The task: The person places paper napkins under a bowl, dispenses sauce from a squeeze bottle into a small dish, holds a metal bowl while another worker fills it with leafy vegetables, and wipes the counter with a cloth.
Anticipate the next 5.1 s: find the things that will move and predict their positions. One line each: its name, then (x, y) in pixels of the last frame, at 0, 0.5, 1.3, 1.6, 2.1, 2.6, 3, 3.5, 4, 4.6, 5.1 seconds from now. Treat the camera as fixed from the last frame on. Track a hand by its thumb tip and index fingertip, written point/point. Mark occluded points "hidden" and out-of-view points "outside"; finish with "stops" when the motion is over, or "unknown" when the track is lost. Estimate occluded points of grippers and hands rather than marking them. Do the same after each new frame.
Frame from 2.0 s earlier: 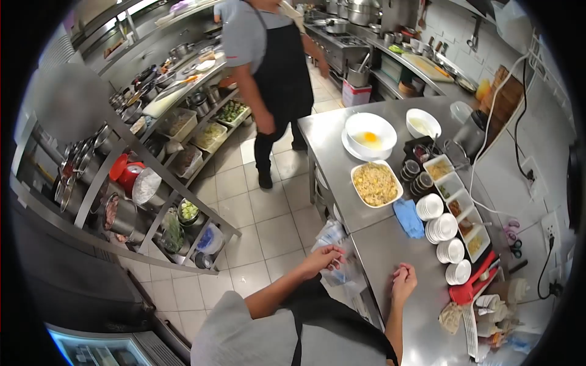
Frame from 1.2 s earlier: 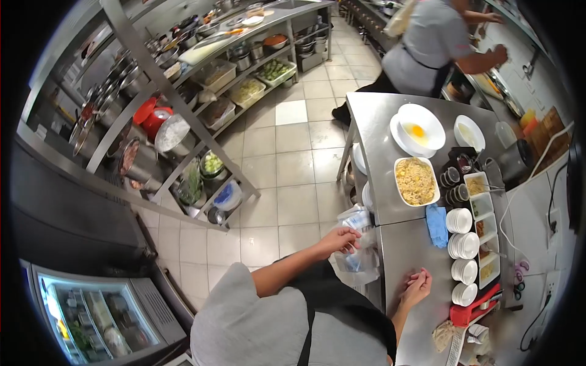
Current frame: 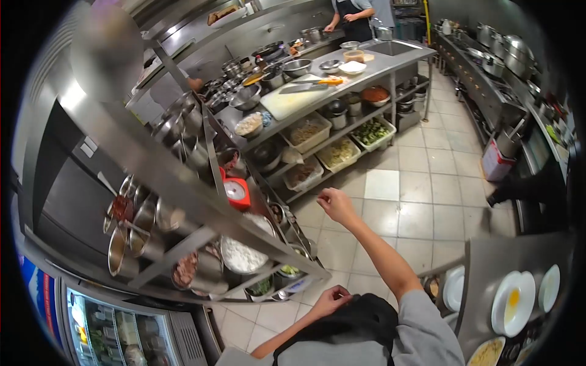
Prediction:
stainless steel mixing bowl: hidden (214, 125) (210, 120) (207, 107) (213, 101) (263, 100) (333, 192) (420, 271) outside outside hidden
left hand: (350, 296)/(348, 296) (314, 221)/(314, 224) (289, 200)/(291, 203) (290, 198)/(292, 201) (294, 200)/(296, 202) (317, 219)/(319, 219) (331, 241)/(332, 242) (375, 268)/(374, 266) (412, 357)/(411, 351) outside unknown
right hand: (319, 200)/(322, 199) (232, 125)/(233, 126) (214, 113)/(216, 111) (217, 102)/(219, 101) (225, 100)/(228, 98) (280, 103)/(284, 103) (351, 193)/(355, 194) (438, 286)/(439, 283) outside unknown

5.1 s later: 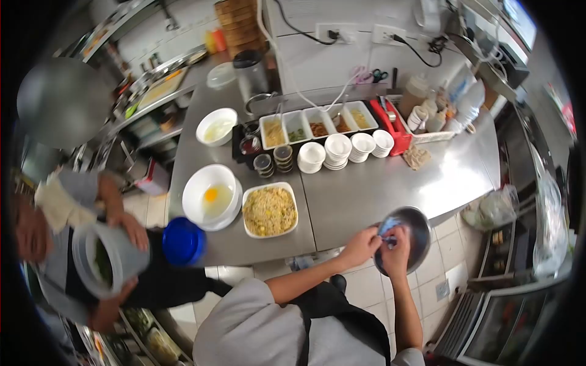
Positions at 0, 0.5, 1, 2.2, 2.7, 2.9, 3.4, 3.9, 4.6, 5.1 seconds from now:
stainless steel mixing bowl: (405, 239) (397, 293) (389, 327) (359, 329) (367, 327) (368, 327) (376, 332) (359, 328) (359, 319) (358, 323)
blue cloth: (390, 230) (387, 298) (411, 321) (389, 325) (382, 323) (369, 325) (373, 326) (373, 341) (368, 328) (354, 322)
left hand: (381, 236)/(377, 240) (393, 279)/(386, 281) (386, 317)/(382, 314) (364, 321)/(358, 320) (362, 319)/(357, 319) (362, 322)/(357, 321) (372, 319)/(368, 319) (364, 316)/(361, 315) (361, 307)/(358, 305) (360, 312)/(356, 311)
right hand: (386, 243)/(390, 237) (379, 305)/(384, 298) (407, 330)/(416, 323) (386, 334)/(395, 328) (372, 330)/(381, 322) (363, 320)/(374, 314) (362, 330)/(375, 322) (369, 350)/(375, 340) (364, 339)/(365, 330) (347, 324)/(351, 318)

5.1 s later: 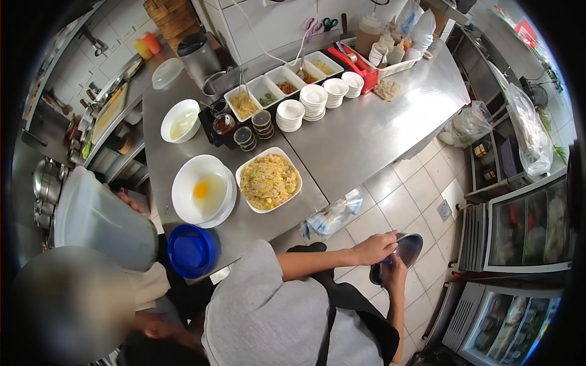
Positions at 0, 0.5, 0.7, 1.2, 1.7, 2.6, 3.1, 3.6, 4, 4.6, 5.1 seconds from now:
stainless steel mixing bowl: (398, 256) (384, 260) (377, 245) (364, 214) (332, 184) (232, 239) (213, 243) (207, 243) (206, 243) (208, 241) (209, 238)
blue cloth: (389, 260) (414, 231) (407, 221) (366, 192) (380, 202) (363, 145) stops
left hand: (396, 245)/(391, 246) (386, 244)/(383, 243) (368, 230)/(364, 230) (350, 203)/(347, 205) (306, 186)/(305, 194) (228, 282)/(226, 267) (212, 275)/(209, 255) (204, 277)/(202, 258) stops
right hand: (385, 264)/(386, 256) (410, 244)/(417, 235) (405, 234)/(410, 221) (355, 207)/(356, 197) (395, 195)/(381, 196) (250, 208)/(250, 218) (225, 210)/(231, 222) (222, 209)/(222, 218) (221, 209)/(222, 218) (225, 208)/(223, 212) (217, 213)/(218, 215)

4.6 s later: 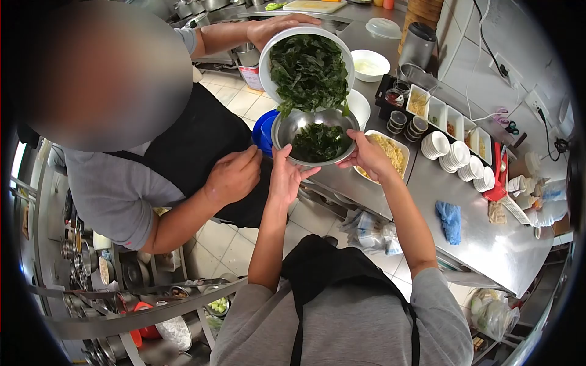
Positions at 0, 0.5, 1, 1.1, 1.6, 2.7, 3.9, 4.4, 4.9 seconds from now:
stainless steel mixing bowl: (316, 134) (320, 133) (311, 122) (311, 120) (301, 126) (188, 351) hidden hidden hidden
blue cloth: (449, 221) (449, 221) (449, 221) (449, 221) (449, 221) (449, 221) (449, 221) (406, 249) (429, 226)
left hand: (286, 145)/(301, 138) (284, 146)/(298, 137) (272, 147)/(288, 137) (270, 146)/(286, 136) (276, 145)/(288, 134) outside/(183, 349) (255, 329)/(273, 330) (418, 260)/(420, 249) (438, 231)/(436, 223)
right hand: (353, 132)/(343, 134) (348, 127)/(342, 130) (347, 121)/(351, 115) (346, 118)/(353, 107) (320, 131)/(313, 109) (235, 355)/(219, 361) (322, 300)/(320, 288) (438, 254)/(435, 248) (455, 230)/(456, 220)

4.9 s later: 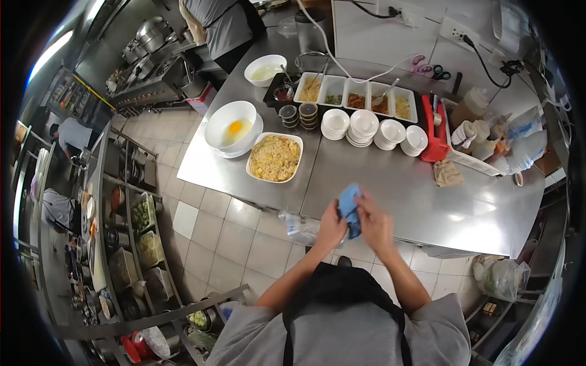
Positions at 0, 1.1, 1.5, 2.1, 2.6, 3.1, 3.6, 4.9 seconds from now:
blue cloth: (350, 210) (344, 160) (346, 161) (339, 160) (324, 166) (324, 161) (323, 183) (336, 197)
white square dish of fried rice: (275, 157) (275, 157) (277, 157) (277, 158) (281, 159) (282, 161) (286, 173) (297, 190)
left hand: (346, 214)/(343, 205) (252, 166)/(256, 158) (252, 146)/(257, 138) (249, 157)/(254, 151) (256, 148)/(261, 140) (279, 136)/(276, 137) (259, 166)/(263, 173) (273, 204)/(279, 204)
right hand: (361, 209)/(358, 198) (335, 166)/(328, 155) (336, 169)/(329, 157) (332, 158)/(326, 148) (314, 150)/(312, 147) (313, 140)/(310, 139) (326, 171)/(325, 170) (342, 171)/(322, 173)

